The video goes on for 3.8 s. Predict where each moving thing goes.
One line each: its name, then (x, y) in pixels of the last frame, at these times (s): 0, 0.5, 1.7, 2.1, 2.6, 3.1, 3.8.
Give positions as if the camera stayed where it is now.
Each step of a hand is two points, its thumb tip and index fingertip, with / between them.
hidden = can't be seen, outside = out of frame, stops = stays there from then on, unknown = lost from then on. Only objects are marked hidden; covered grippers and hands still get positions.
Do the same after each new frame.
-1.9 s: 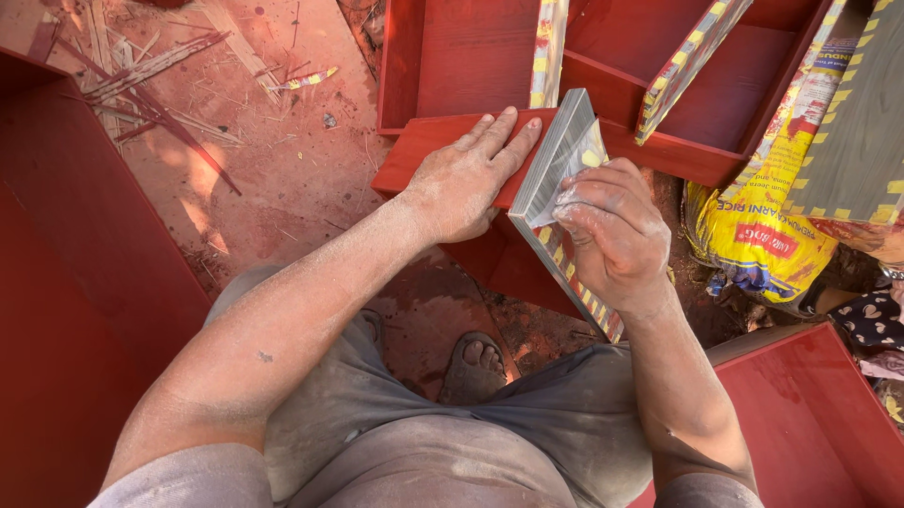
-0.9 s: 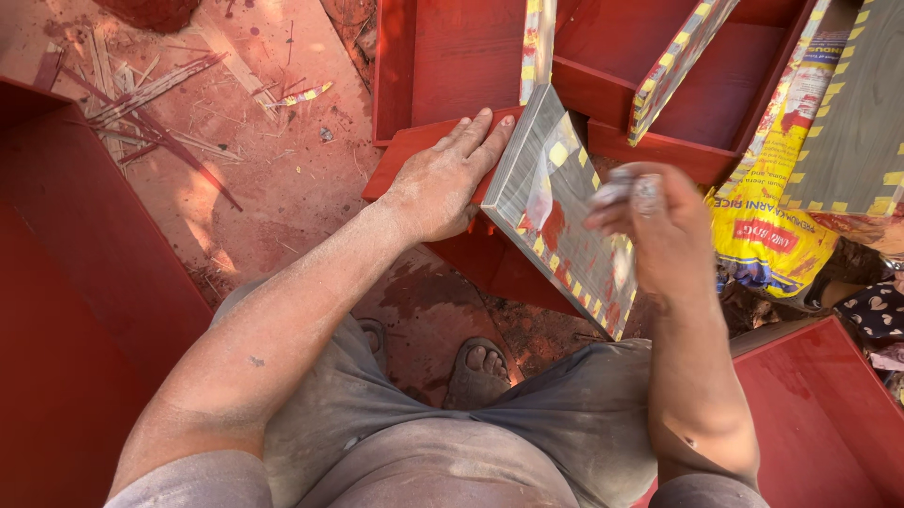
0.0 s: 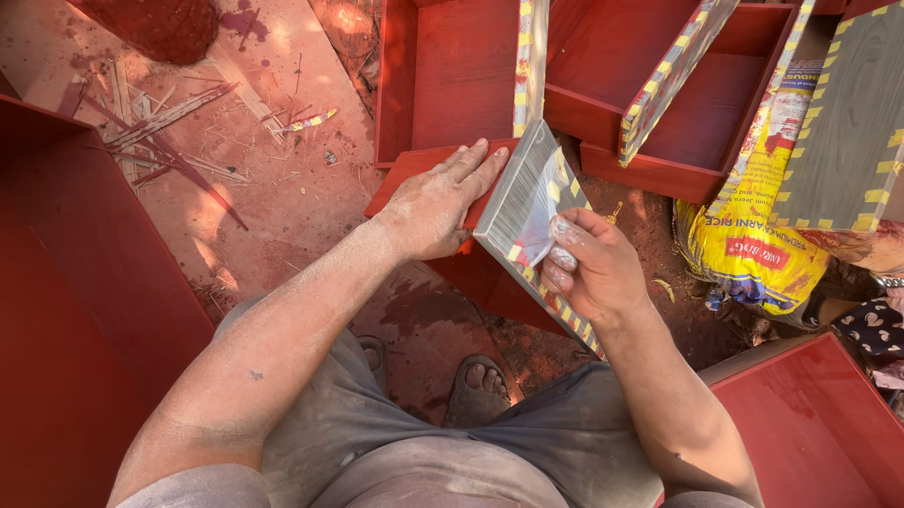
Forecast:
clear plastic film with yellow tape: (542, 226) (549, 230) (507, 234) (519, 233) (511, 242) (525, 251) (537, 256)
left hand: (462, 236)/(499, 150) (473, 243)/(498, 156) (508, 193)/(477, 138) (500, 194)/(472, 137) (508, 204)/(476, 138) (507, 204)/(474, 129) (516, 210)/(481, 134)
right hand: (562, 224)/(553, 229) (573, 201)/(548, 223) (525, 218)/(521, 238) (545, 227)/(537, 239) (535, 203)/(525, 200) (569, 224)/(553, 218) (534, 270)/(523, 263)

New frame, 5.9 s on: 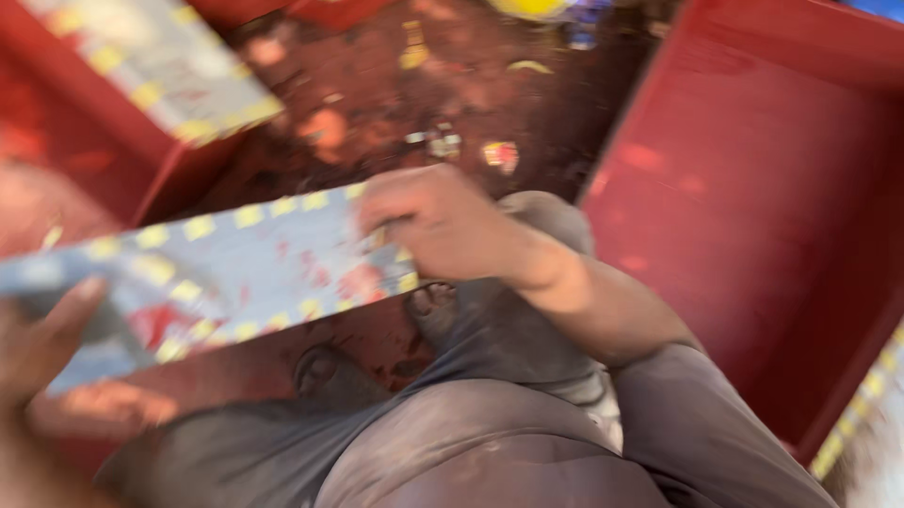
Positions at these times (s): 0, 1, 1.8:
red drawer with grey front: (226, 289) (206, 334) (257, 340)
left hand: (102, 287)/(41, 288) (45, 296)/outside outside
right hand: (384, 234)/(353, 236) (291, 276)/(278, 245) (198, 314)/(200, 313)

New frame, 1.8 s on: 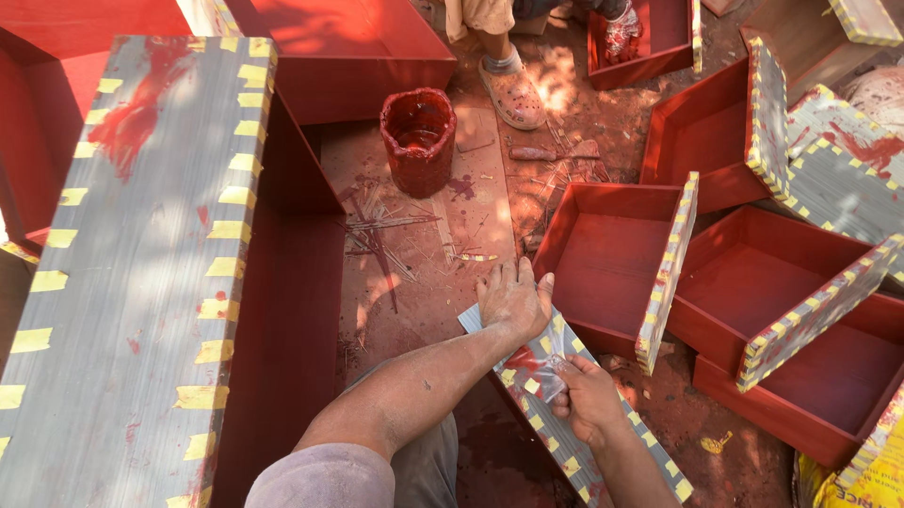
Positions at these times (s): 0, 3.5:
red drawer with grey front: (565, 416) (523, 361)
clear plastic film with yellow tape: (548, 367) (533, 393)
right hand: (554, 365)/(550, 364) (563, 415)/(555, 415)

